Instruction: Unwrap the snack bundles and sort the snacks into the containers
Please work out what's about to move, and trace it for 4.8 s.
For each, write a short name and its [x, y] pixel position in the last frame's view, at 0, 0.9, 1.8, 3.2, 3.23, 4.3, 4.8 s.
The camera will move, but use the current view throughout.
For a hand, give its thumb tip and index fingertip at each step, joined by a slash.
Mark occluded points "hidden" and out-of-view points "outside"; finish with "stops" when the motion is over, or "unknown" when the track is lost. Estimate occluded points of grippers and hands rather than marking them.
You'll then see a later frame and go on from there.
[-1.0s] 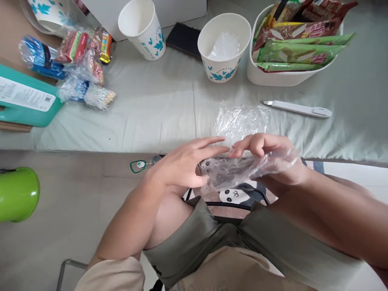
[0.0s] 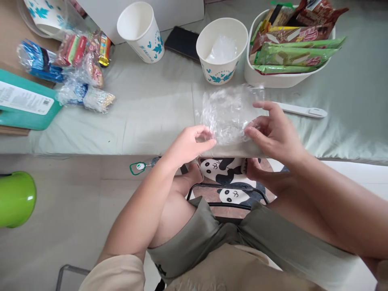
clear plastic wrap sheet: [230, 115] [225, 124] [218, 130] [232, 127] [232, 127] [219, 128] [237, 122]
left hand: [217, 142]/[213, 141] [218, 139]/[211, 137] [209, 140]/[193, 152] [212, 136]/[217, 138] [212, 136]/[216, 139] [204, 124]/[205, 116] [249, 129]/[234, 127]
right hand: [243, 130]/[248, 109] [242, 128]/[241, 113] [227, 156]/[218, 136] [255, 139]/[247, 123] [254, 139]/[246, 124] [226, 145]/[218, 133] [246, 119]/[245, 128]

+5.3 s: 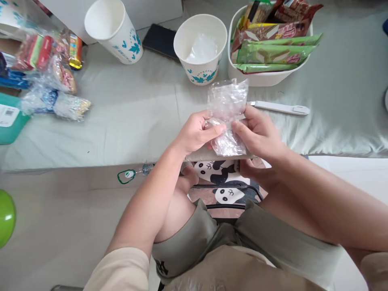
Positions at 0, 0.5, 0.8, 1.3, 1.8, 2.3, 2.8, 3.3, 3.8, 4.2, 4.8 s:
clear plastic wrap sheet: [227, 117] [216, 118] [216, 100] [193, 49] [196, 49] stops
left hand: [230, 129]/[227, 124] [209, 101]/[211, 109] [207, 107]/[202, 89] [200, 96]/[195, 92] [181, 77]/[184, 82] [223, 76]/[219, 93] [241, 77]/[233, 93] [233, 88]/[228, 102] [159, 75]/[161, 95] [60, 99]/[66, 116] [17, 120]/[58, 130]
right hand: [228, 122]/[223, 120] [229, 105]/[225, 121] [217, 113]/[230, 88] [211, 47]/[201, 50] unknown

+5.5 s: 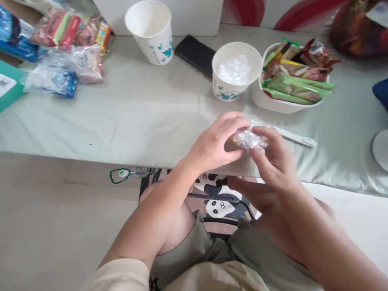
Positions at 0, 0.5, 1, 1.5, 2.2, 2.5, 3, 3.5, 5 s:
clear plastic wrap sheet: [250, 139] [260, 138] [256, 137] [253, 116] [261, 117] [250, 108] [262, 115] [248, 99] [258, 130]
bunch of yellow and green snack packets: [249, 140] [261, 136] [259, 135] [256, 114] [268, 115] [256, 106] [269, 111] [258, 95] [270, 128]
white utility knife: [290, 136] [288, 137] [293, 129] [271, 145] [266, 135] [283, 127] [281, 126] [271, 134] [318, 135]
left hand: [239, 147]/[250, 129] [251, 155]/[257, 136] [257, 151]/[253, 123] [261, 128]/[242, 113] [270, 133]/[250, 115] [257, 123]/[239, 106] [266, 127]/[254, 109] [255, 106]/[236, 96] [246, 147]/[251, 125]
right hand: [250, 149]/[250, 130] [293, 137]/[295, 132] [306, 144]/[284, 145] [279, 139]/[271, 126] [253, 147]/[265, 139] [273, 141]/[286, 128] [281, 136]/[278, 139] [273, 144]/[266, 146] [278, 132]/[274, 127]

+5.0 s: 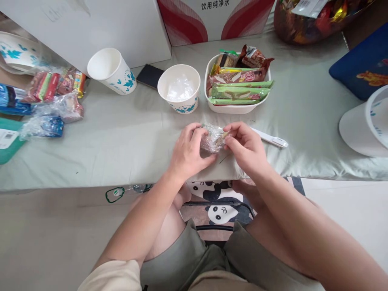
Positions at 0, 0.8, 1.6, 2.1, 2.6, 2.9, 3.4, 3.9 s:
clear plastic wrap sheet: [213, 138] [223, 137] [194, 133] [196, 135] [203, 139] [212, 147] [210, 147] [195, 137]
bunch of yellow and green snack packets: [212, 138] [227, 142] [214, 146] [207, 151] [204, 143] [207, 150] stops
left hand: [211, 154]/[207, 135] [214, 141]/[211, 138] [187, 131]/[177, 148] [190, 130]/[179, 139] [164, 132]/[157, 140] [186, 147]/[178, 145] [189, 144]/[193, 149] [171, 115]/[174, 122]
right hand: [226, 139]/[222, 134] [234, 129]/[235, 122] [221, 144]/[221, 147] [219, 145]/[220, 147] [247, 139]/[239, 138] [261, 138]/[251, 138] [233, 145]/[230, 149] [227, 141]/[215, 138]

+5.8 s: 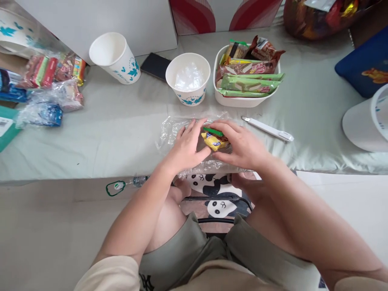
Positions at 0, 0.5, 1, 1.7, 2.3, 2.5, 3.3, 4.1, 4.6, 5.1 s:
clear plastic wrap sheet: [203, 147] [203, 147] [203, 147] [203, 147] [216, 139] [206, 147] [204, 150] [205, 149] [206, 153] [204, 148]
bunch of yellow and green snack packets: [215, 139] [222, 124] [262, 109] [247, 49] [255, 53] stops
left hand: [206, 147]/[210, 121] [202, 155]/[209, 117] [214, 138]/[214, 122] [213, 135]/[215, 124] [216, 141]/[218, 126] [211, 151]/[216, 130] [197, 155]/[195, 123] [195, 156]/[196, 124] [197, 151]/[196, 123] [194, 137]/[194, 120]
right hand: [215, 152]/[206, 129] [221, 134]/[219, 116] [250, 125]/[260, 94] [244, 57]/[243, 43] [247, 99]/[237, 99] [221, 145]/[208, 137] [238, 171]/[227, 165] [239, 150]/[231, 148] [247, 139]/[238, 127] [240, 172]/[233, 158]

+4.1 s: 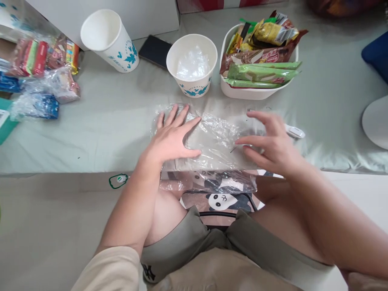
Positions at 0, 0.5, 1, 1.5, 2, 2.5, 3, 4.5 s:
clear plastic wrap sheet: [209, 145] [210, 149] [208, 143] [208, 141] [211, 137] [207, 137] [184, 147] [215, 173]
left hand: [197, 152]/[199, 118] [200, 146]/[199, 117] [197, 131]/[197, 113] [197, 132]/[197, 112] [197, 133]/[198, 112] [166, 107]/[163, 99] [97, 147]/[112, 110] [176, 207]/[175, 211]
right hand: [246, 146]/[236, 144] [255, 136]/[246, 122] [245, 169]/[238, 155] [253, 162]/[241, 157] [261, 166]/[244, 162] [250, 163]/[246, 167] [242, 164]/[241, 171] [245, 135]/[245, 138]

